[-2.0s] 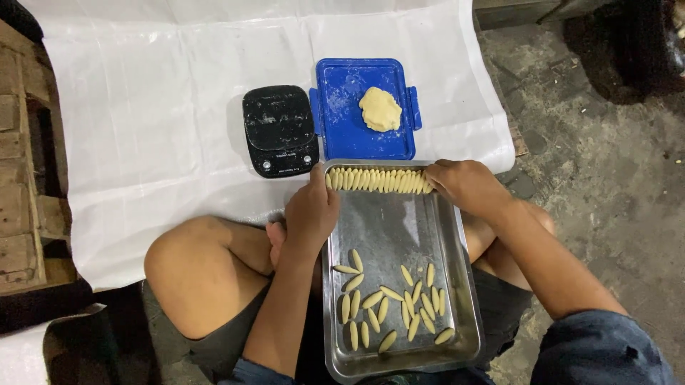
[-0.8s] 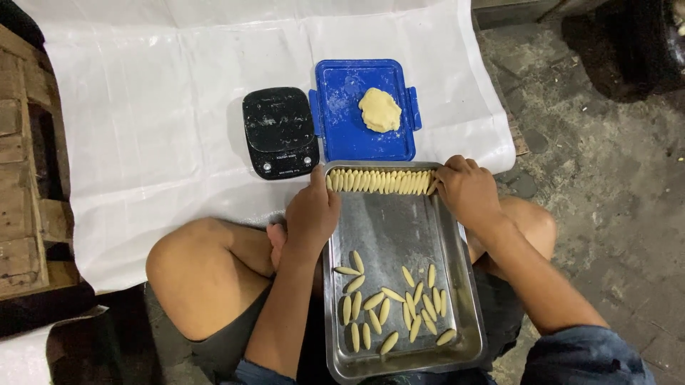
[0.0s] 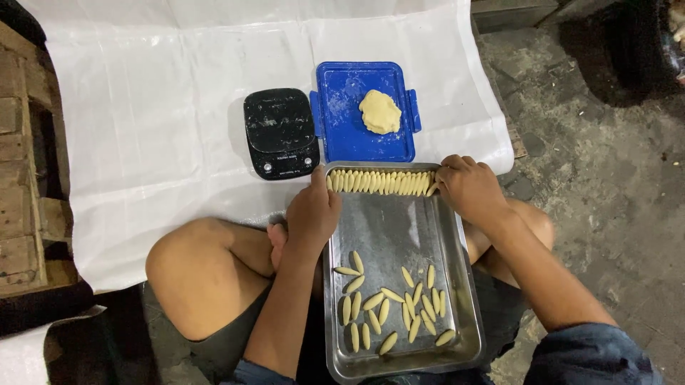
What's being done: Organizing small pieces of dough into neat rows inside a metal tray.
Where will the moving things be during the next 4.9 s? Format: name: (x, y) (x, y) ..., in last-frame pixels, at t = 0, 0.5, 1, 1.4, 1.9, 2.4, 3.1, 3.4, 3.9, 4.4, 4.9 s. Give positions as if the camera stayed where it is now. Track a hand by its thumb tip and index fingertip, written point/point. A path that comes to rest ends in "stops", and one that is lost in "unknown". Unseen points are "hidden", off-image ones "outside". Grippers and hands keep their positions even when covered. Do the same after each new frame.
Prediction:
small tapered dough piece: (430, 276) (430, 276) (430, 276) (430, 276) (430, 276) (426, 276) (372, 218) (342, 189) (334, 185) stops
right hand: (444, 186)/(441, 176) (440, 181)/(438, 177) (439, 193)/(442, 185) (436, 191)/(438, 184) (430, 205)/(438, 202) (435, 278)/(428, 271) (378, 218)/(375, 222) (346, 193)/(343, 189) (337, 193)/(345, 190) (336, 194)/(342, 196) (333, 193)/(338, 190)

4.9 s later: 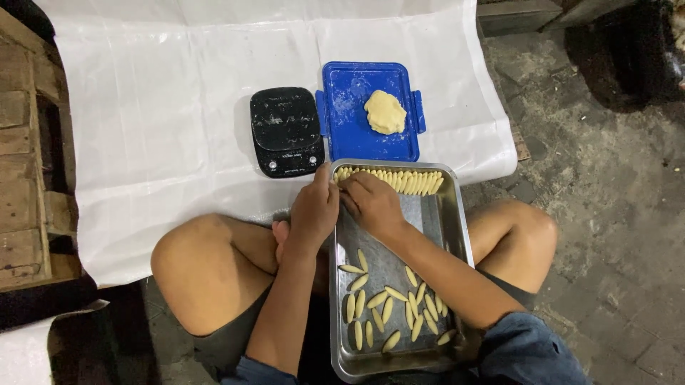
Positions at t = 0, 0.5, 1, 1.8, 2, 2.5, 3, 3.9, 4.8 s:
small tapered dough piece: (363, 261) (363, 261) (371, 255) (340, 184) stops
small tapered dough piece: (352, 269) (352, 269) (352, 269) (352, 269) (352, 269) (352, 269) (352, 269) (352, 249) (348, 188)
right hand: (339, 190)/(343, 187) (358, 226)/(352, 226) (377, 250)/(374, 250) (347, 188)/(341, 178) (348, 187)/(343, 181) (347, 192)/(344, 183) (349, 193)/(348, 184) (359, 252)/(354, 247) (351, 193)/(352, 185)

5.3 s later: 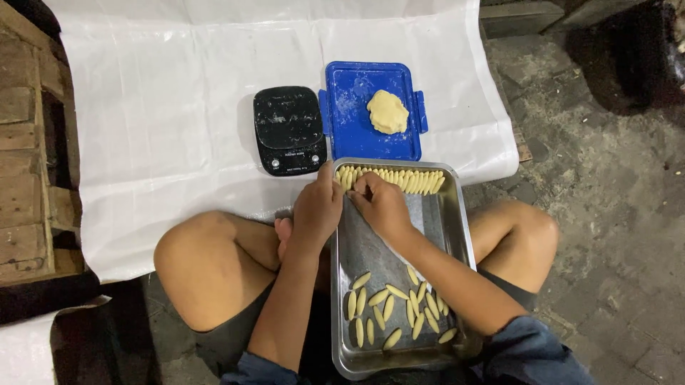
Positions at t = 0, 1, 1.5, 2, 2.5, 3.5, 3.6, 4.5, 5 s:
small tapered dough piece: (361, 280) (365, 206) (356, 186) stops
small tapered dough piece: (362, 301) (362, 301) (362, 301) (362, 301) (362, 301) (376, 202) (374, 190) (361, 188) (361, 187)
right hand: (355, 195)/(360, 192) (367, 216)/(373, 213) (357, 193)/(361, 187) (360, 192)/(360, 189) (360, 250)/(351, 251) (374, 205)/(381, 208) (370, 193)/(378, 197) (365, 192)/(367, 190) (359, 243)/(370, 252)

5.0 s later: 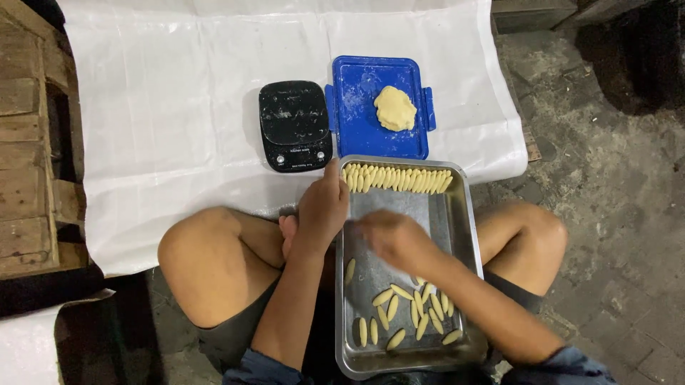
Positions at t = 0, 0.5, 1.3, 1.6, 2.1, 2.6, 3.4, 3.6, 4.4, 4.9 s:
small tapered dough piece: (350, 272) (353, 279) (375, 185) stops
small tapered dough piece: (382, 297) (382, 297) (382, 297) (382, 297) (382, 297) (373, 297) (388, 198) (382, 187) stops
right hand: (364, 241)/(374, 249) (366, 282)/(360, 277) (375, 191)/(376, 190) (374, 192)/(376, 189) (378, 190)/(378, 189) (394, 313)/(374, 294) (389, 199)/(390, 199) (381, 187)/(384, 189) (383, 193)/(387, 186) (393, 267)/(392, 247)

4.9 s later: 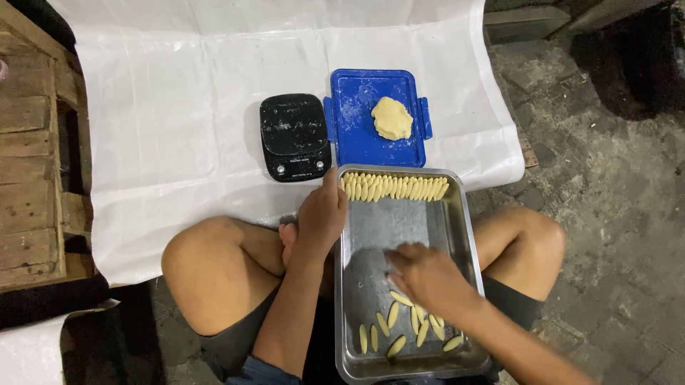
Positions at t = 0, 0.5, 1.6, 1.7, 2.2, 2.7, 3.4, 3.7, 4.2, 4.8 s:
small tapered dough piece: (401, 298) (394, 295) (385, 192) stops
small tapered dough piece: (418, 277) (418, 277) (418, 277) (418, 277) (418, 277) (417, 277) (416, 277) (402, 206) (389, 192) (386, 192)
right hand: (391, 272)/(390, 252) (406, 305)/(394, 285) (389, 197)/(391, 190) (389, 197)/(391, 189) (385, 198)/(390, 193) (418, 274)/(431, 266) (421, 282)/(428, 281) (404, 209)/(410, 213) (390, 195)/(396, 193) (392, 197)/(393, 193)

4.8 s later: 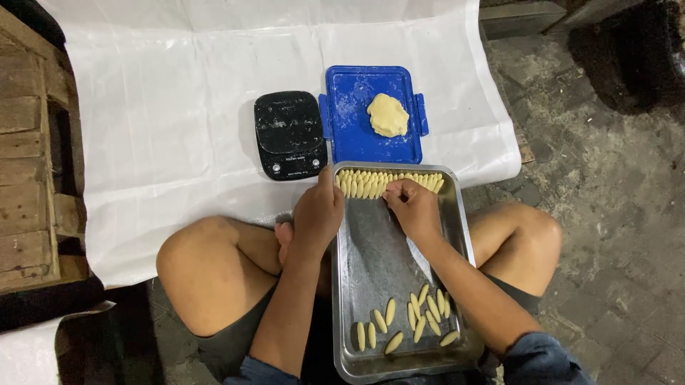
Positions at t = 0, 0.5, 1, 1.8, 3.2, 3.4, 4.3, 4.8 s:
small tapered dough piece: (390, 311) (390, 311) (387, 311) (390, 188) stops
small tapered dough piece: (415, 305) (415, 305) (415, 305) (415, 305) hidden (409, 300) (401, 233) (393, 191)
small tapered dough piece: (411, 315) (411, 315) (411, 315) (411, 315) (411, 315) (411, 321) (390, 316) (390, 316)
right hand: (390, 194)/(390, 190) (386, 288)/(374, 281) (407, 320)/(391, 310) (389, 191)/(395, 191) (424, 313)/(402, 294) (432, 314)/(411, 299) (405, 240)/(402, 239) (393, 197)/(397, 194)

